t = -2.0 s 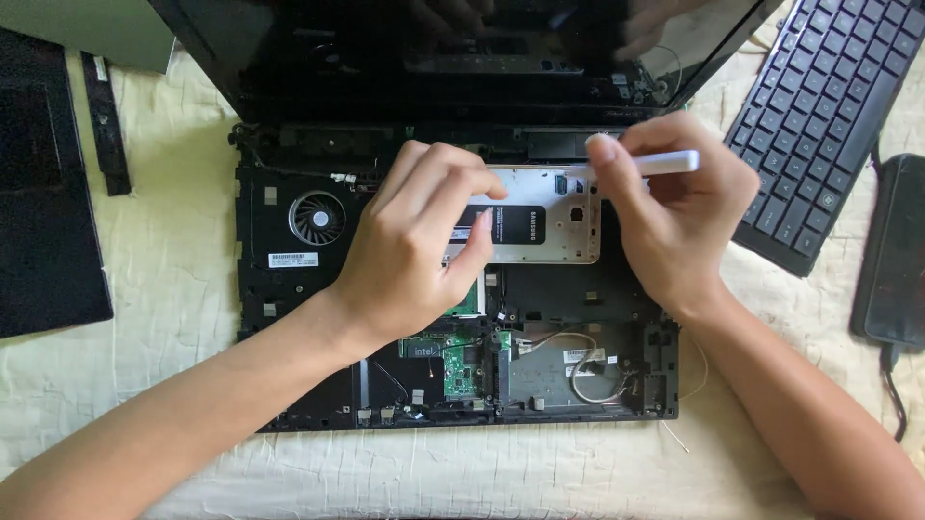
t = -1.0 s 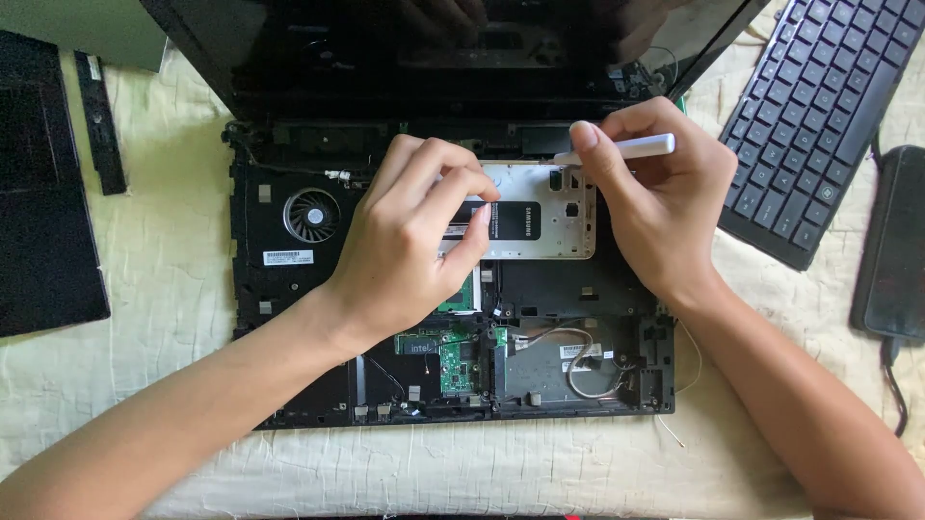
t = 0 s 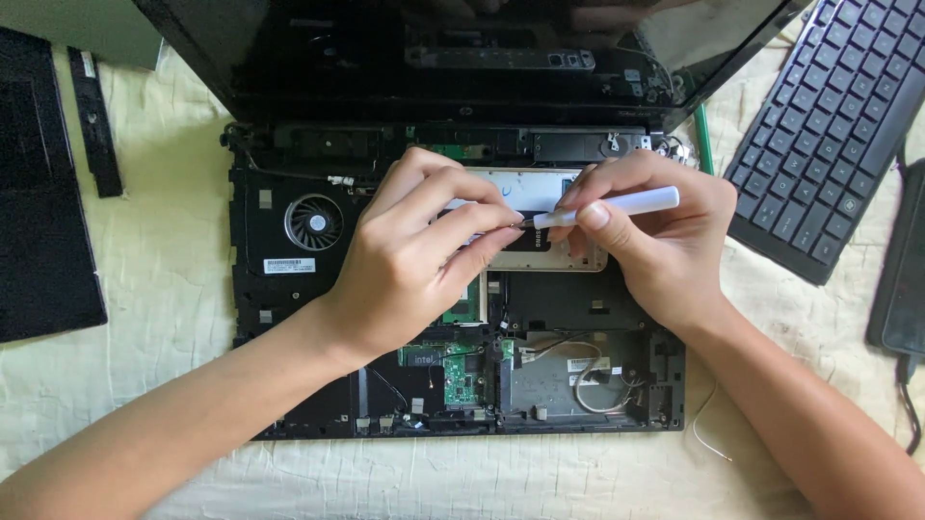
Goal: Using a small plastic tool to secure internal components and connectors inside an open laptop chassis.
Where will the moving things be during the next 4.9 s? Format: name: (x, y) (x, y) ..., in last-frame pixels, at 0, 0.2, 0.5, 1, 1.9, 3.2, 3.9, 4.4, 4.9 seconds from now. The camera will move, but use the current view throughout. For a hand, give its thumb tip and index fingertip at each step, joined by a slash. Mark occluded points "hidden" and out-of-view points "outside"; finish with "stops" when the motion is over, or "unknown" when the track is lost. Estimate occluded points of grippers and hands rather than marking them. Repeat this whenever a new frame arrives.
white precision screwdriver: (603, 209) (598, 211) (584, 217) (573, 226) (551, 152) (509, 146) (479, 156) (487, 156) (473, 167)
Samsung phone with back cover removed: (509, 220) (509, 220) (509, 220) (518, 231) (492, 223) (491, 224) (487, 226) stops
left hand: (518, 224)/(510, 217) (514, 222)/(505, 216) (506, 215)/(499, 208) (531, 253)/(503, 185) (492, 218)/(470, 166) (499, 226)/(455, 164) (498, 229)/(451, 164) (495, 228)/(450, 164) (496, 226)/(448, 157)
right hand: (583, 204)/(579, 207) (570, 206)/(570, 208) (551, 223)/(565, 210) (529, 226)/(550, 216) (535, 140)/(582, 148) (476, 129)/(570, 162) (451, 152)/(511, 161) (451, 147)/(466, 107) (488, 144)/(459, 119)

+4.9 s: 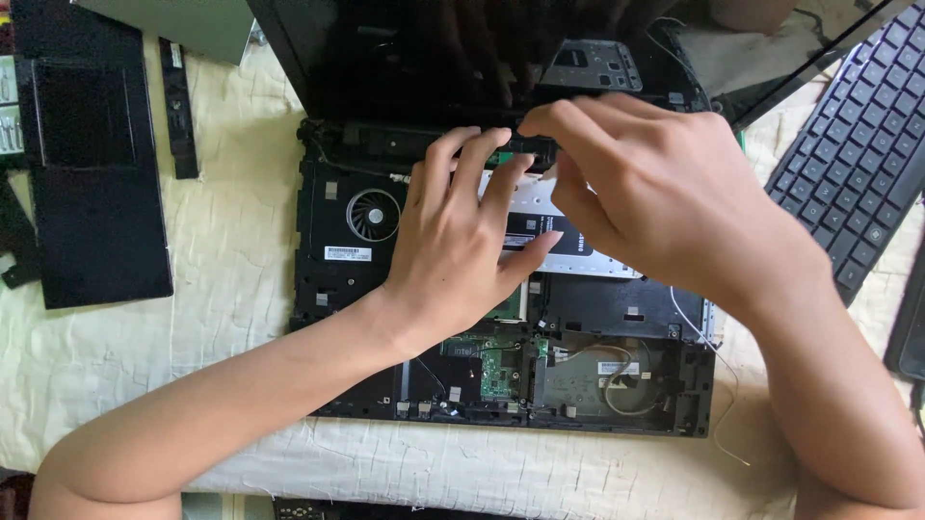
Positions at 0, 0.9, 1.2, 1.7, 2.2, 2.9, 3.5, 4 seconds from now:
white precision screwdriver: (551, 172) hidden hidden hidden (572, 153) hidden hidden (616, 133)
right hand: (568, 152)/(542, 128) (553, 151)/(574, 152) (551, 142)/(559, 139) (541, 141)/(559, 133) (553, 140)/(572, 130) (566, 151)/(578, 169) (578, 168)/(569, 175) (602, 139)/(594, 149)

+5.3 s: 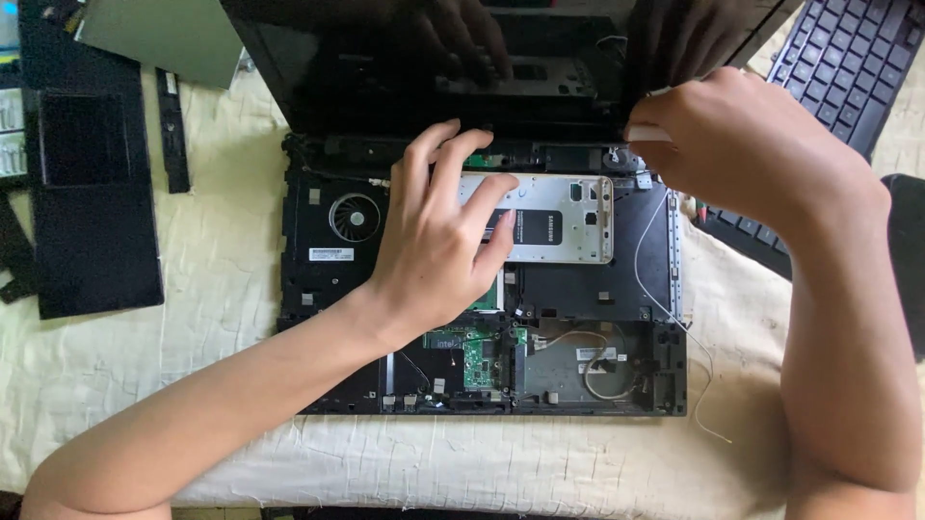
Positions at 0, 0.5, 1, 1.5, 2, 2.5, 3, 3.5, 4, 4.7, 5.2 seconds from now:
white precision screwdriver: (646, 133) (630, 137) (649, 137) (609, 199) (570, 240) (595, 247) (619, 231) (557, 209) (546, 211) (542, 221) (546, 235)
left hand: (506, 210)/(506, 187) (504, 211)/(502, 184) (514, 218)/(503, 183) (539, 226)/(531, 201) (551, 243)/(531, 227) (536, 226)/(526, 227) (539, 229)/(542, 217) (476, 200)/(485, 239) (480, 219)/(496, 229) (468, 224)/(492, 226) (478, 236)/(490, 235)
right hand: (661, 140)/(669, 160) (642, 138)/(659, 157) (654, 141)/(674, 161) (593, 218)/(592, 216) (562, 257)/(558, 252) (586, 259)/(535, 237) (574, 246)/(563, 218) (574, 224)/(542, 180) (566, 226)/(536, 191) (572, 232)/(537, 204) (572, 257)/(544, 215)

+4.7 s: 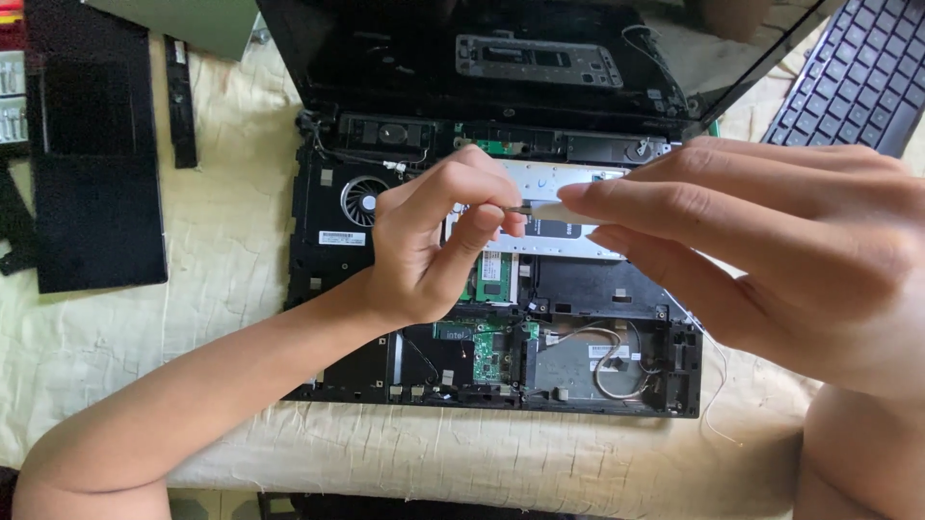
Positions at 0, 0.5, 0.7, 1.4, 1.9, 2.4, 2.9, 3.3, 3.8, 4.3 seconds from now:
white precision screwdriver: (572, 212) (577, 227) (578, 222) (578, 192) (566, 204) (630, 183) (625, 176) (604, 174) (680, 156) (677, 153)
left hand: (492, 212)/(514, 215) (502, 226)/(512, 225) (498, 219)/(509, 216) (506, 206)/(508, 198) (506, 211)/(513, 205) (531, 203)/(533, 194) (538, 200)/(542, 186) (567, 222)/(547, 156) (533, 188)/(552, 181) (530, 186)/(552, 182)
right hand: (604, 225)/(568, 193) (603, 251)/(576, 206) (605, 233)/(578, 196) (607, 218)/(602, 188) (560, 202)/(571, 190) (594, 163)/(615, 158) (586, 186)/(595, 158) (565, 180)/(592, 158) (646, 164)/(663, 166) (650, 162)/(665, 160)

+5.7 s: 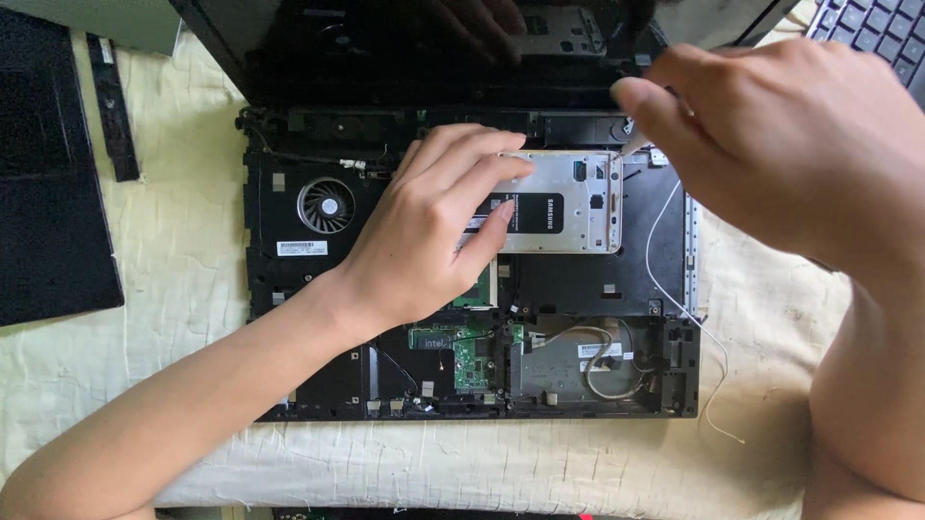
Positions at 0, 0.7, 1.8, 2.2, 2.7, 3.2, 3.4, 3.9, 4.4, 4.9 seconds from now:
white precision screwdriver: (642, 136) (644, 181) (648, 177) (645, 182) (654, 172) (657, 132) (647, 134) (655, 137) (652, 128) (646, 138)
Samsung phone with back cover removed: (523, 202) (520, 225) (524, 224) (522, 221) (520, 211) (516, 204) (518, 202) stops
left hand: (509, 208)/(523, 174) (516, 223)/(529, 174) (495, 206)/(514, 162) (495, 205)/(513, 163) (491, 198)/(510, 163) (485, 193)/(508, 165) (486, 193)/(509, 164) (486, 191)/(508, 164) (488, 197)/(511, 158) (490, 199)/(512, 159)
right hand: (634, 97)/(673, 116) (652, 169)/(639, 172) (631, 175)/(663, 147) (641, 162)/(671, 138) (632, 177)/(661, 121) (629, 128)/(661, 131) (645, 137)/(639, 130) (620, 166)/(643, 137) (660, 130)/(644, 148) (659, 140)/(634, 160)

